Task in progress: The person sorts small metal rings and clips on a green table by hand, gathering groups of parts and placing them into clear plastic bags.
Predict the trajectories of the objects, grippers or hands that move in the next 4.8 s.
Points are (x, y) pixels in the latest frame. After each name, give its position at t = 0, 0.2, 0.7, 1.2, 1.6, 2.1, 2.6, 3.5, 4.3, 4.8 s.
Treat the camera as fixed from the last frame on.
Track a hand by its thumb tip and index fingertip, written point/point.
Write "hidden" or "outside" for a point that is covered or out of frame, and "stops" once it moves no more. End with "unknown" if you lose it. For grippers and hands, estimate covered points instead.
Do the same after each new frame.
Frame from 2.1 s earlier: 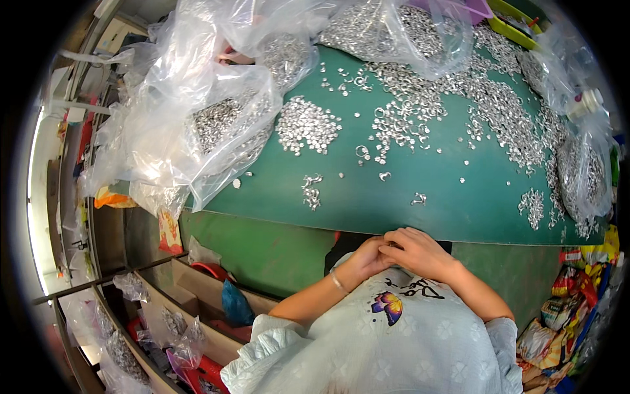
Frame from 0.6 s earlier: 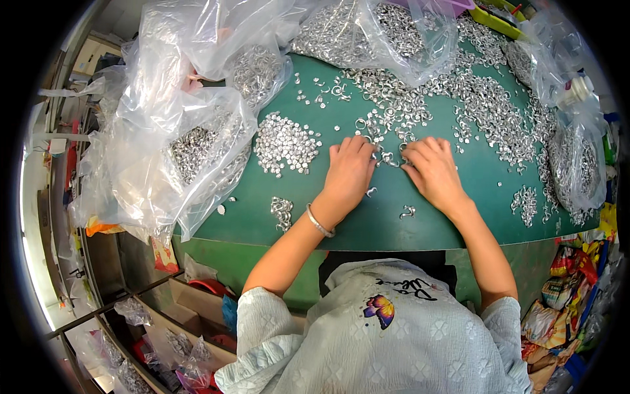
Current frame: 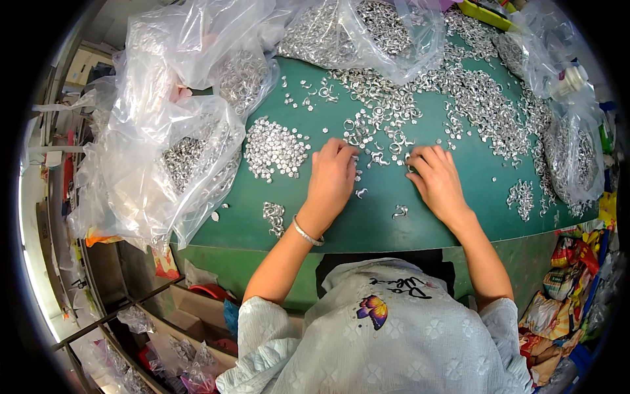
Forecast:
handful of silver rings: hidden hidden hidden (438, 159) (433, 159) (427, 159) (422, 159) hidden (414, 172) (574, 161)
left hand: (350, 163)/(356, 153) (354, 164)/(357, 151) (370, 172)/(368, 160) (366, 157)/(366, 149) (368, 160)/(372, 152) (344, 153)/(348, 142) (348, 159)/(342, 149) (331, 137)/(338, 129) (399, 163)/(415, 134) (315, 176)/(316, 162)
right hand: (410, 177)/(409, 163) (422, 174)/(423, 161) (420, 152)/(420, 147) (447, 150)/(436, 148) (408, 170)/(413, 158) (380, 170)/(386, 160) (428, 134)/(418, 145) (362, 139)/(359, 128) (423, 149)/(400, 142) (582, 156)/(580, 150)

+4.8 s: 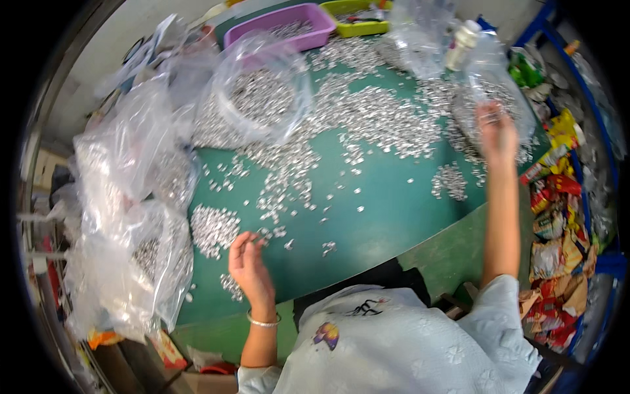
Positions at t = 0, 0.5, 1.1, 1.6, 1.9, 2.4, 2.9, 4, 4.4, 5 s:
small cluster of silver clips: (328, 248) (328, 248) (328, 248) (328, 248) (336, 249) (324, 254) (421, 189) hidden hidden hidden
curved silver clip: (288, 244) (288, 244) (288, 244) (288, 244) (288, 244) (288, 244) (289, 244) (232, 296) hidden hidden
left hand: (248, 243)/(246, 232) (303, 219)/(297, 199) (333, 246)/(324, 223) (334, 262)/(318, 239) (341, 261)/(330, 234) (315, 275)/(298, 251) (299, 252)/(288, 237) (247, 296)/(235, 293) (303, 246)/(296, 232) (305, 162)/(300, 140)
right hand: (497, 107)/(493, 103) (389, 165)/(384, 149) (351, 219)/(350, 212) (353, 245)/(346, 235) (350, 253)/(340, 239) (331, 263)/(322, 249) (413, 193)/(416, 179) (254, 290)/(243, 283) (303, 217)/(292, 195) (313, 177)/(313, 148)

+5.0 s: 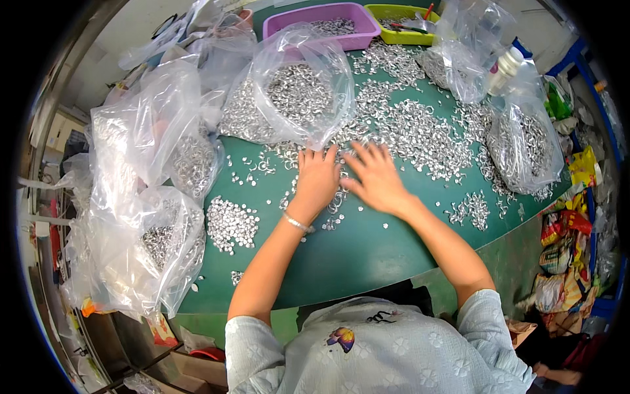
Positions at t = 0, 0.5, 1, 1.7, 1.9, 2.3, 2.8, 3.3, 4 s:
left hand: (335, 166)/(333, 143) (344, 237)/(344, 210) (303, 216)/(306, 186) (326, 229)/(331, 212) (327, 235)/(332, 215) (334, 235)/(339, 218) (364, 248)/(367, 231) (371, 250)/(372, 237) (349, 257)/(355, 245)
right hand: (342, 184)/(346, 154) (378, 228)/(371, 202) (362, 206)/(353, 189) (386, 230)/(384, 221) (387, 235)/(384, 223) (397, 231)/(396, 221) (390, 233)/(391, 226) (388, 245)/(387, 234) (372, 254)/(374, 248)

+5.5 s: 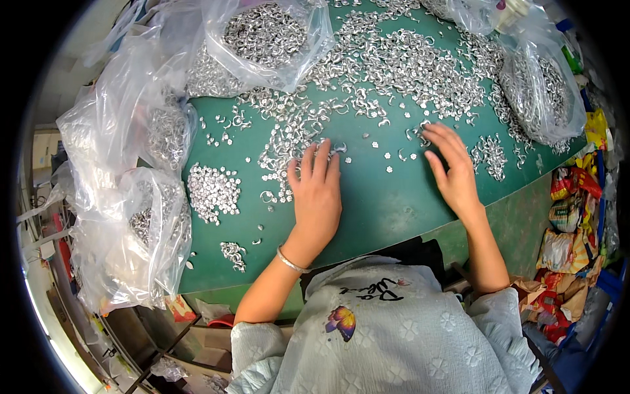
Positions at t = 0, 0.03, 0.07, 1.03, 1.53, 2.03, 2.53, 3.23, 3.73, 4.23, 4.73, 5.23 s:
left hand: (336, 177)/(339, 152) (333, 176)/(335, 151) (340, 177)/(343, 151) (372, 168)/(382, 152) (394, 167)/(406, 146) (396, 170)/(403, 150) (412, 166)/(414, 143) (376, 150)/(383, 136) (390, 176)/(392, 159) (369, 167)/(371, 154) (386, 175)/(395, 161) (413, 211)/(423, 195)
right hand: (423, 157)/(420, 135) (428, 153)/(426, 131) (425, 152)/(422, 130) (423, 155)/(424, 137) (422, 143)/(411, 127) (432, 164)/(432, 147) (461, 160)/(462, 145) (428, 186)/(430, 169) (391, 142)/(383, 133) (409, 173)/(406, 153) (414, 188)/(414, 173) (420, 153)/(419, 140)

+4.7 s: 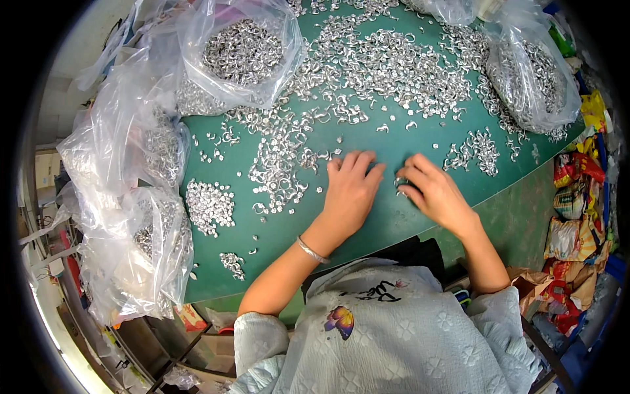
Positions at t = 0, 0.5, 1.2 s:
left hand: (375, 179)/(382, 164) (404, 213)/(413, 196) (344, 225)/(346, 209)
right hand: (404, 190)/(402, 175) (408, 154)/(406, 141) (388, 197)/(388, 189)

